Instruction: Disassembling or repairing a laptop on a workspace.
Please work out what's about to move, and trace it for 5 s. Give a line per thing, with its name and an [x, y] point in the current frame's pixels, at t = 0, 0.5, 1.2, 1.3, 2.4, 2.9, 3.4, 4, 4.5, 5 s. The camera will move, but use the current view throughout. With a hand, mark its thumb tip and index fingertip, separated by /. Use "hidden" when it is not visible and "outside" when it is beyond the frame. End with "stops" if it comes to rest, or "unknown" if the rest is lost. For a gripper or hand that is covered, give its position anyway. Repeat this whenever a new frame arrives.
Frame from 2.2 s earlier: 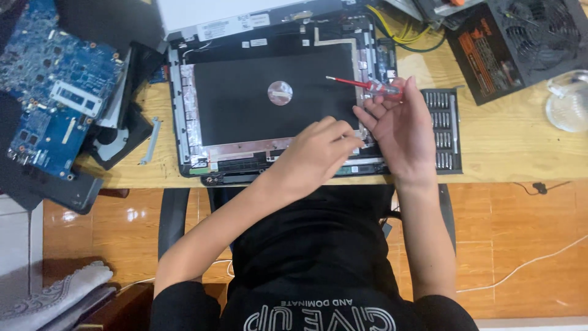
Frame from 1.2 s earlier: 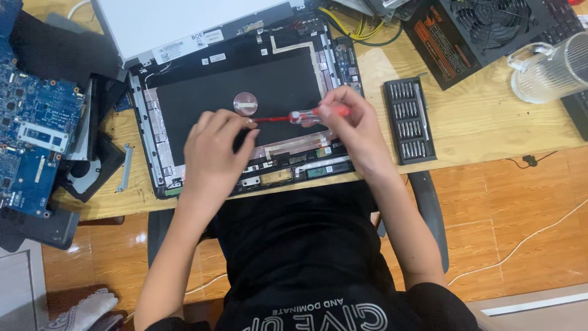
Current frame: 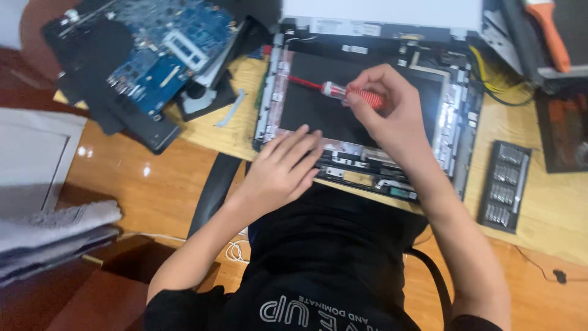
red screwdriver with clear and red handle: [336, 91] [318, 79] [303, 79] [294, 81] [227, 96] [226, 95] [236, 82] [248, 65] [256, 62] [256, 54]
left hand: [314, 170]/[318, 146] [311, 171]/[310, 147] [261, 128]/[238, 93] [264, 132]/[237, 94] [263, 132]/[223, 99] [264, 133]/[221, 99] [265, 135]/[226, 101] [263, 138]/[236, 107] stops
right hand: [352, 94]/[358, 85] [333, 71]/[331, 67] [319, 76]/[320, 72] [307, 79]/[309, 75] [230, 78]/[217, 73] [222, 74]/[213, 69] [220, 75]/[221, 72] [219, 85]/[218, 80] [228, 89]/[224, 78] [230, 87]/[227, 79]

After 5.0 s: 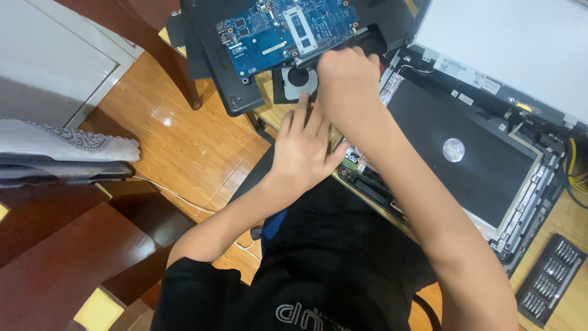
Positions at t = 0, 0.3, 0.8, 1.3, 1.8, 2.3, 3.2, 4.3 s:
red screwdriver with clear and red handle: [376, 70] [378, 66] [381, 68] [369, 86] [333, 100] [370, 83] [330, 103] [339, 98]
right hand: [327, 88]/[329, 80] [333, 83]/[326, 75] [325, 85]/[325, 75] [319, 89]/[319, 78] [338, 72]/[329, 69] [325, 82]/[322, 71] [325, 82]/[325, 75] [343, 70]/[347, 67]

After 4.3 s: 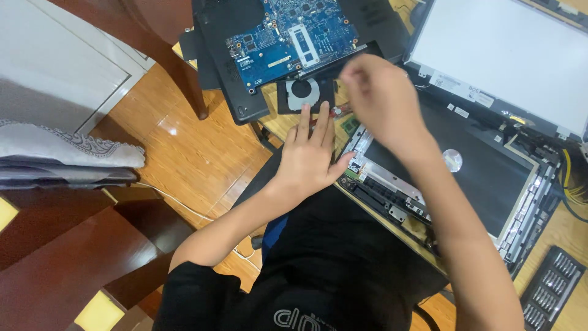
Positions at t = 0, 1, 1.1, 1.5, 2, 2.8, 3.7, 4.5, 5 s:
red screwdriver with clear and red handle: [341, 110] [482, 136] [483, 147] [490, 172] [511, 180] [520, 200] [508, 204] [575, 237] outside
left hand: [350, 155]/[329, 120] [453, 146]/[469, 133] [453, 152]/[474, 130] [465, 182]/[479, 175] [486, 186]/[503, 179] [468, 151]/[470, 147] [471, 151]/[473, 151] [462, 231]/[480, 209] [453, 261]/[467, 236]
right hand: [344, 85]/[348, 82] [492, 146]/[484, 144] [502, 157]/[492, 154] [485, 182]/[482, 176] [487, 184]/[478, 177] [535, 208]/[562, 218] [507, 220]/[541, 234] outside outside

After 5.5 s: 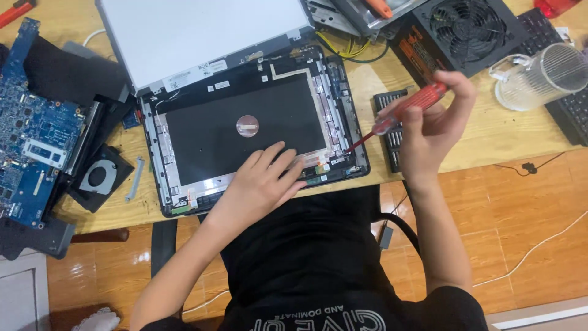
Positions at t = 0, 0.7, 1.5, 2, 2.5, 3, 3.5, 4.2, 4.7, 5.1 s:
red screwdriver with clear and red handle: [393, 118] [365, 137] [339, 142] [344, 141] [339, 147] [346, 149] [344, 151] [346, 151] [344, 153] [351, 145]
left hand: [302, 186]/[302, 162] [318, 193]/[328, 162] [315, 189]/[328, 161] stops
right hand: [415, 100]/[439, 79] [362, 139]/[391, 111] [349, 147]/[343, 121] [354, 140]/[352, 118] [346, 151]/[347, 130] [347, 153]/[356, 131] [350, 155]/[351, 135] [353, 155]/[357, 133] [351, 157]/[350, 138] [354, 153]/[369, 127]

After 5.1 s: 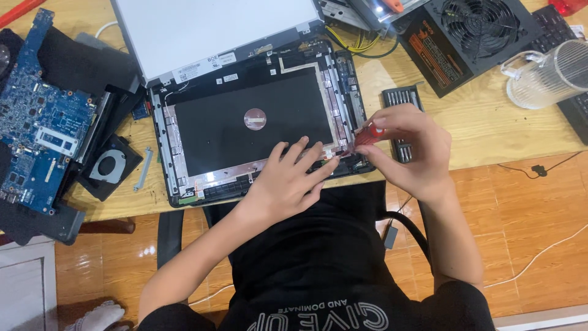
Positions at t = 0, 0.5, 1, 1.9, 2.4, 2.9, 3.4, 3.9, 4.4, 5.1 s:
red screwdriver with clear and red handle: [362, 139] [354, 146] [356, 143] [353, 144] [356, 146] [357, 143] [354, 145] [354, 151] [349, 151] [354, 145]
right hand: [364, 147]/[380, 120] [354, 152]/[362, 134] [360, 153]/[374, 130] [358, 152]/[357, 133] [362, 152]/[364, 130] [359, 153]/[366, 128] [360, 153]/[362, 131] [358, 155]/[364, 136] [353, 160]/[361, 141] [354, 155]/[364, 137]

